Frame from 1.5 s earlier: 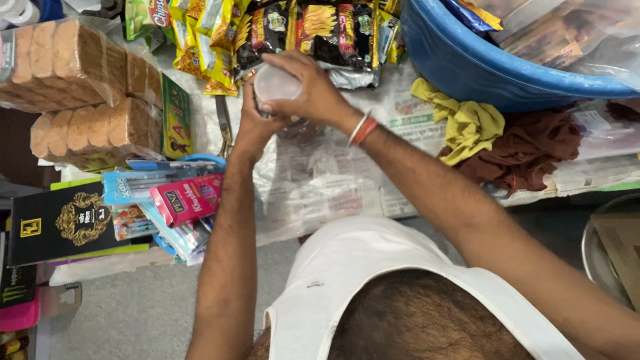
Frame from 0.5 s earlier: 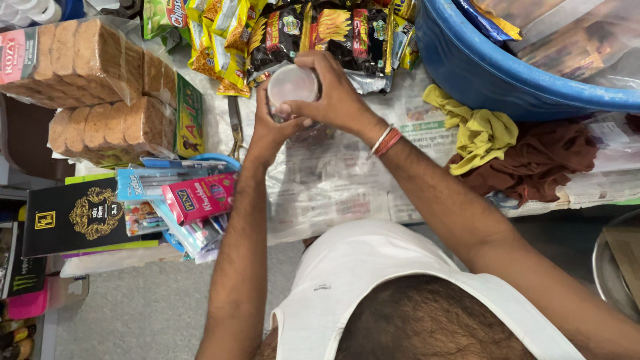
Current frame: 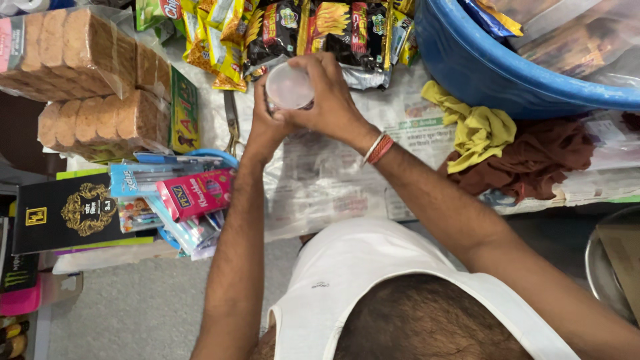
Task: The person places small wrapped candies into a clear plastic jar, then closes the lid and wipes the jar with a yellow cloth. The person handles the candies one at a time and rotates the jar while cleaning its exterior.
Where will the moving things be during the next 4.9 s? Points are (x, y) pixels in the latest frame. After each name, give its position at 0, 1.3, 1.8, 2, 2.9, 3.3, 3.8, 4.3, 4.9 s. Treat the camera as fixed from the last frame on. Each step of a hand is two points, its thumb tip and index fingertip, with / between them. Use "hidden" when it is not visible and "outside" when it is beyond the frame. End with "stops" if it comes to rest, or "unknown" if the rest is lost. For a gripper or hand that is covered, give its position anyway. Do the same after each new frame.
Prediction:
right hand: (282, 116)/(295, 57) (278, 115)/(294, 55) (282, 112)/(290, 54) (274, 111)/(296, 55) (282, 114)/(286, 46) (275, 112)/(294, 53) (276, 116)/(282, 47) (279, 118)/(282, 47) (270, 110)/(292, 57)

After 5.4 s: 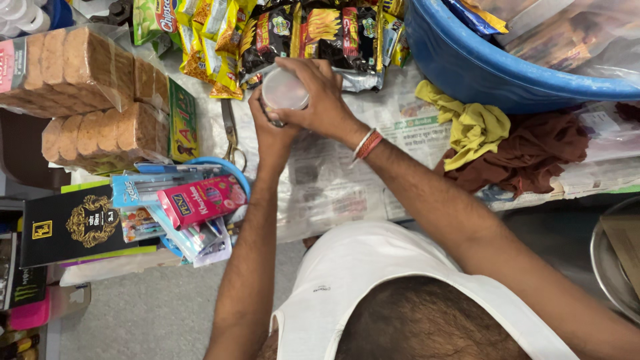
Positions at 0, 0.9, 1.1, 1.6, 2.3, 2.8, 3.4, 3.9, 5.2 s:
clear plastic jar of candies: (288, 110) (296, 110) (305, 112) (299, 111) (299, 111) (299, 111) (299, 111) (299, 111) (292, 116)
yellow cloth: (468, 126) (468, 126) (468, 126) (465, 110) (395, 96) (392, 63) (357, 96) (363, 80) (294, 109)
left hand: (302, 114)/(266, 86) (313, 110)/(262, 76) (319, 101)/(277, 69) (446, 130)/(450, 103) (380, 92)/(379, 75) (356, 135)/(336, 92) (358, 103)/(343, 74) (326, 105)/(293, 67) (312, 116)/(270, 80)
right hand: (274, 120)/(280, 60) (307, 109)/(327, 55) (369, 100)/(389, 68) (471, 127)/(491, 112) (391, 114)/(403, 71) (399, 58)/(404, 32) (362, 115)/(364, 96) (359, 73)/(374, 54) (323, 125)/(291, 117)

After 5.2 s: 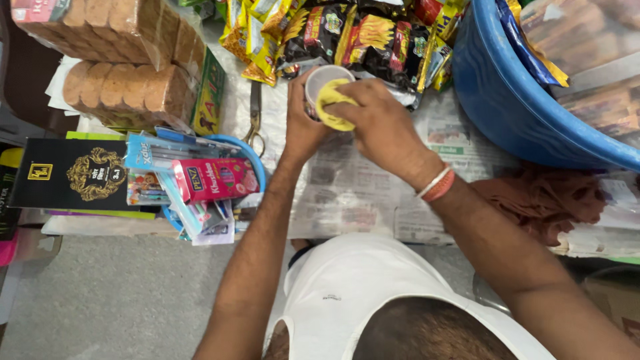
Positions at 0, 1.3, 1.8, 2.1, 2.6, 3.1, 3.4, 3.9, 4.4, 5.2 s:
clear plastic jar of candies: (326, 110) (322, 106) (325, 105) (331, 100) (324, 100) (310, 95) (287, 70) (288, 65) (302, 39) (288, 18)
round translucent jar lid: (328, 88) (321, 87) (328, 84) (334, 81) (319, 71) (302, 59) (263, 4) outside outside outside
yellow cloth: (336, 104) (312, 62) (328, 103) (312, 102) (358, 74) (345, 55) (317, 0) outside outside outside
left hand: (347, 115)/(316, 69) (344, 114)/(311, 72) (342, 107)/(312, 69) (342, 113)/(314, 70) (341, 103)/(308, 63) (321, 87)/(291, 41) (288, 30)/outside (300, 36)/outside (299, 12)/outside outside
right hand: (360, 127)/(333, 111) (331, 75)/(312, 57) (343, 121)/(318, 107) (316, 123)/(302, 112) (361, 82)/(357, 71) (344, 57)/(339, 42) (317, 9)/outside outside outside outside

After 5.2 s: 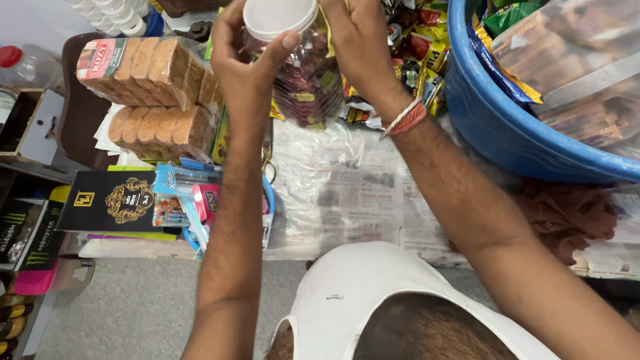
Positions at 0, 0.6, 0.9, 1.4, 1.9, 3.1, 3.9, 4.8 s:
clear plastic jar of candies: (299, 70) (304, 107) (295, 122) (306, 120) (310, 112) (312, 101) (301, 99) (305, 106)
round translucent jar lid: (280, 10) (289, 64) (276, 80) (288, 81) (285, 71) (290, 51) (284, 51) (296, 61)
yellow cloth: (333, 20) (310, 34) (311, 68) (315, 58) (312, 49) (324, 30) (320, 39) (325, 41)
left hand: (293, 41)/(251, 3) (313, 86)/(278, 45) (302, 94)/(266, 63) (313, 100)/(277, 61) (299, 88)/(278, 51) (297, 63)/(267, 38) (305, 68)/(254, 27) (313, 83)/(268, 33)
right hand: outside/(333, 17) (319, 36)/(306, 41) (313, 78)/(311, 65) (323, 67)/(311, 65) (317, 52)/(308, 49) (328, 41)/(323, 33) (324, 46)/(313, 40) (332, 51)/(322, 45)

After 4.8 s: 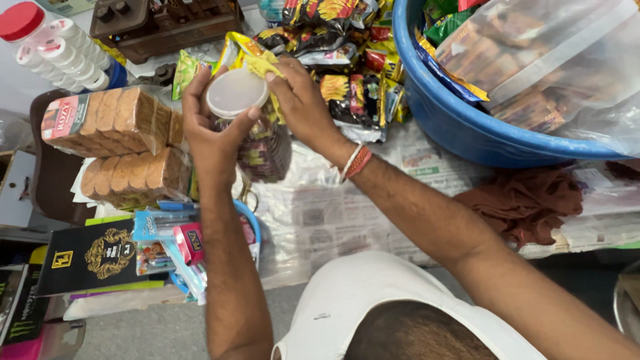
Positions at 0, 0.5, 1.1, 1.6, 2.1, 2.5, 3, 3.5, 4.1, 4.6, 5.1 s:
clear plastic jar of candies: (255, 133) (258, 140) (256, 138) (262, 140) (258, 138) (264, 135) (269, 137) (270, 141) (272, 135) (269, 128) (265, 124)
round translucent jar lid: (237, 92) (229, 94) (228, 91) (232, 102) (237, 96) (238, 100) (243, 98) (247, 103) (240, 92) (249, 81) (238, 82)
yellow cloth: (264, 68) (261, 78) (259, 76) (257, 79) (265, 76) (263, 75) (266, 73) (269, 78) (268, 70) (279, 63) (267, 63)
left hand: (256, 110)/(206, 70) (234, 100)/(205, 87) (230, 98)/(204, 85) (238, 106)/(214, 91) (246, 101)/(210, 87) (265, 106)/(211, 88) (263, 111)/(232, 84) (261, 120)/(238, 88) (254, 98)/(234, 94) (258, 95)/(236, 77) (263, 89)/(225, 77)
right hand: (271, 77)/(263, 72) (263, 90)/(262, 74) (260, 91)/(260, 80) (263, 86)/(262, 86) (267, 85)/(266, 84) (268, 87)/(267, 79) (268, 74)/(270, 81) (275, 78)/(273, 85) (272, 82)/(267, 76) (284, 66)/(286, 75) (272, 73)/(272, 65)

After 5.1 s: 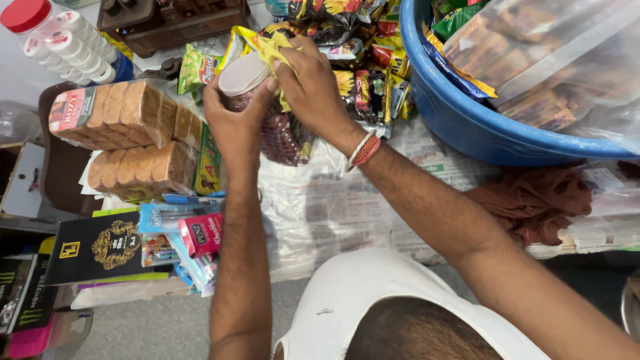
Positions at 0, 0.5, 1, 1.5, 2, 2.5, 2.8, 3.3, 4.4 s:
clear plastic jar of candies: (271, 117) (273, 125) (272, 130) (261, 122) (257, 123) (269, 127) (272, 130) (273, 119) (268, 126)
round translucent jar lid: (245, 74) (242, 78) (247, 83) (225, 85) (219, 83) (232, 86) (237, 87) (242, 75) (240, 79)
yellow cloth: (274, 55) (266, 52) (272, 61) (258, 74) (257, 67) (266, 62) (265, 59) (270, 44) (274, 66)
left hand: (270, 82)/(232, 69) (248, 83)/(239, 74) (251, 94)/(243, 72) (227, 89)/(230, 73) (222, 91)/(220, 72) (234, 99)/(230, 70) (237, 104)/(236, 66) (242, 90)/(234, 55) (226, 92)/(231, 66)
right hand: (279, 65)/(279, 58) (274, 63)/(268, 63) (276, 62)/(267, 74) (262, 93)/(261, 72) (263, 84)/(258, 70) (270, 71)/(262, 67) (274, 67)/(265, 61) (277, 65)/(275, 49) (280, 70)/(271, 64)

